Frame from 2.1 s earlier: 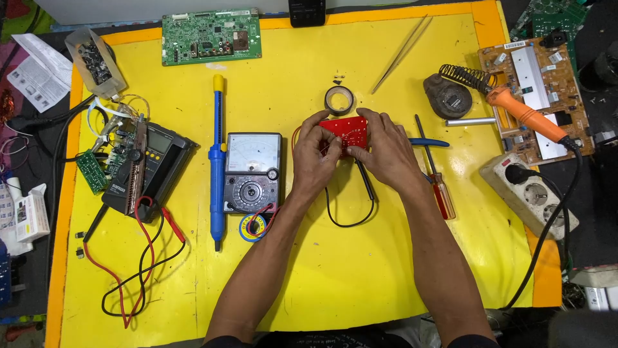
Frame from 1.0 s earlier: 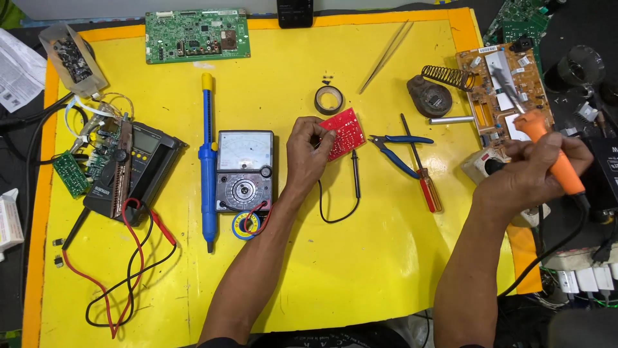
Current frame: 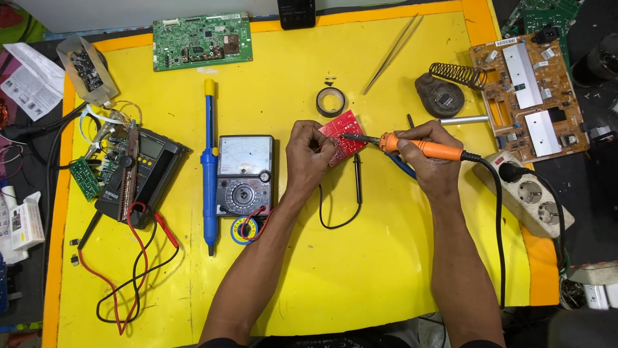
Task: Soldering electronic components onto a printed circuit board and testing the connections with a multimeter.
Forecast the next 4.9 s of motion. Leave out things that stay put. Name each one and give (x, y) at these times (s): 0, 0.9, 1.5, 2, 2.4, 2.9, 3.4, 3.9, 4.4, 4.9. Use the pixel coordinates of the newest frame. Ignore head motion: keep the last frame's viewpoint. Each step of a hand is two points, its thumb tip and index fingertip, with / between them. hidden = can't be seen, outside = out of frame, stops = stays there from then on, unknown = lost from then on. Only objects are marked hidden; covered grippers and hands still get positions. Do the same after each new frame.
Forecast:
orange-handled soldering iron: (399, 145) (388, 154) (394, 147) (392, 149) (392, 148) (393, 148) (406, 143) (409, 148) (403, 153) (405, 152)
right hand: (402, 138)/(403, 133) (385, 155)/(391, 146) (399, 141)/(401, 135) (393, 144)/(397, 138) (392, 145)/(395, 138) (394, 144)/(398, 138) (410, 138)/(412, 133) (417, 139)/(418, 140) (409, 146)/(410, 145) (412, 144)/(412, 144)

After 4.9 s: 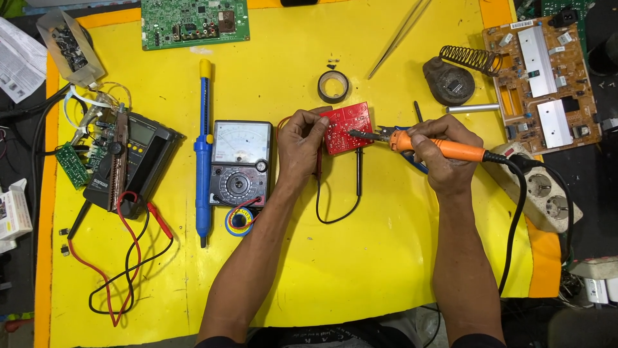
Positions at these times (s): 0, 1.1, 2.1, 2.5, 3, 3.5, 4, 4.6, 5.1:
orange-handled soldering iron: (411, 143) (390, 112) (372, 112) (370, 112) (412, 108) (426, 139) stops
left hand: (327, 119)/(324, 126) (331, 129)/(338, 123) (323, 128)/(324, 121) (339, 139)/(339, 141) (338, 140)/(338, 142) (340, 146)/(337, 148) stops
right hand: (419, 135)/(419, 134) (367, 134)/(379, 109) (355, 139)/(360, 110) (352, 140)/(356, 111) (406, 120)/(415, 96) (434, 124)/(436, 133) (428, 124)/(429, 136) (425, 124)/(428, 138) (430, 125)/(431, 135)

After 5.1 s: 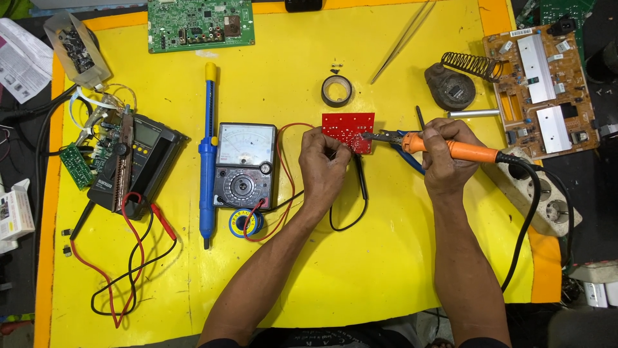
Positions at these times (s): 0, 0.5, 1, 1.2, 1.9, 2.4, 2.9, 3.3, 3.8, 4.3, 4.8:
orange-handled soldering iron: (424, 145) (424, 146) (429, 144) (429, 144) (436, 148) (433, 148) stops
right hand: (432, 130)/(433, 139) (429, 131)/(430, 145) (436, 129)/(437, 141) (435, 129)/(436, 141) (444, 132)/(445, 145) (437, 130)/(439, 143) (434, 131)/(436, 146) (440, 132)/(441, 144) (438, 131)/(441, 142) (437, 133)/(438, 147) (435, 133)/(436, 146)

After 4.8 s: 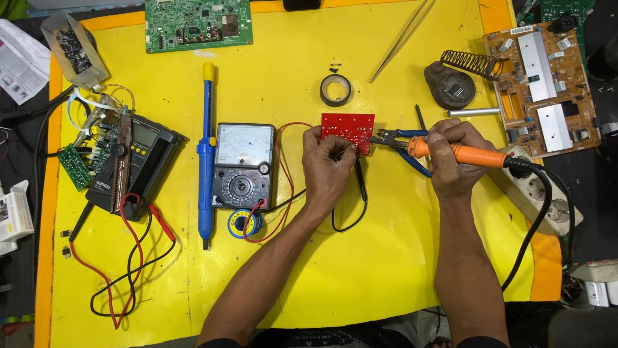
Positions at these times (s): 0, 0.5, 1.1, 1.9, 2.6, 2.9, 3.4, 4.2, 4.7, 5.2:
orange-handled soldering iron: (430, 149) (434, 150) (432, 148) (433, 149) (435, 149) (432, 150) (431, 150) (440, 149) (437, 135) (435, 143)
right hand: (435, 132)/(435, 145) (438, 134)/(440, 147) (436, 132)/(438, 145) (436, 131)/(437, 144) (438, 132)/(440, 145) (436, 133)/(438, 147) (435, 133)/(436, 147) (446, 134)/(447, 147) (447, 124)/(442, 126) (440, 132)/(441, 138)

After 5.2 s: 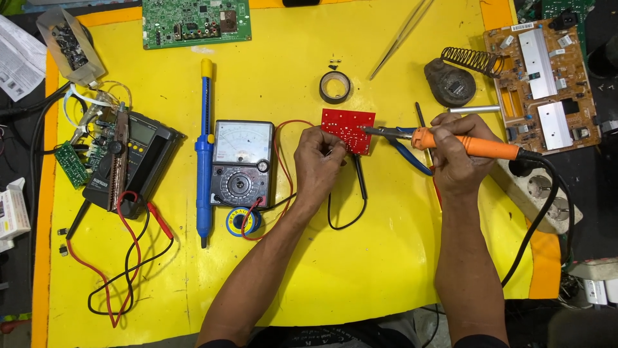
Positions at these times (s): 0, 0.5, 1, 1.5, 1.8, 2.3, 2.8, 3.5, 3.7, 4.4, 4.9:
orange-handled soldering iron: (436, 140) (427, 146) (414, 147) (412, 147) (412, 147) (412, 147) (410, 147) (408, 146) (410, 146) (407, 147) (404, 148)
right hand: (440, 129)/(441, 136) (428, 136)/(431, 142) (415, 135)/(419, 142) (412, 136)/(417, 144) (413, 137)/(417, 145) (413, 137)/(417, 144) (413, 136)/(415, 142) (410, 136)/(414, 139) (412, 135)/(415, 139) (407, 136)/(410, 139) (406, 137)/(409, 141)

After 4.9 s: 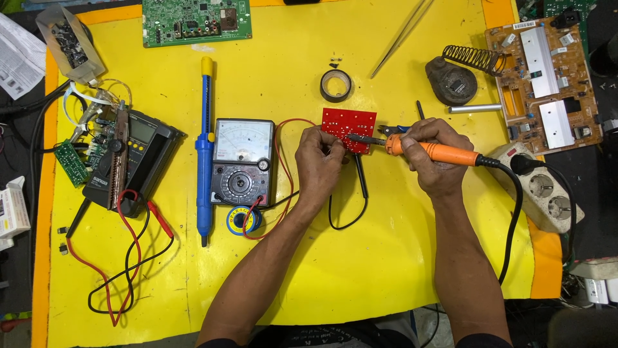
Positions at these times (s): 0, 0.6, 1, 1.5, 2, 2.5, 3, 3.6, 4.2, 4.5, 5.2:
orange-handled soldering iron: (406, 147) (406, 147) (405, 147) (409, 146) (405, 147) (404, 147) (425, 140) (372, 128) (369, 130) (416, 119) (439, 151)
left hand: (336, 144)/(336, 146) (337, 144)/(336, 146) (336, 145)/(336, 147) (336, 147)/(337, 146) (337, 146)/(337, 146) (336, 146)/(336, 145) (332, 139)/(332, 136) (345, 138)/(346, 135) (347, 139)/(345, 139) stops
right hand: (407, 136)/(410, 140) (407, 136)/(410, 140) (405, 136)/(408, 140) (410, 136)/(413, 141) (404, 137)/(408, 141) (404, 137)/(408, 141) (428, 128)/(430, 134) (359, 144)/(361, 127) (362, 139)/(357, 131) (399, 131)/(403, 118) (455, 134)/(453, 151)

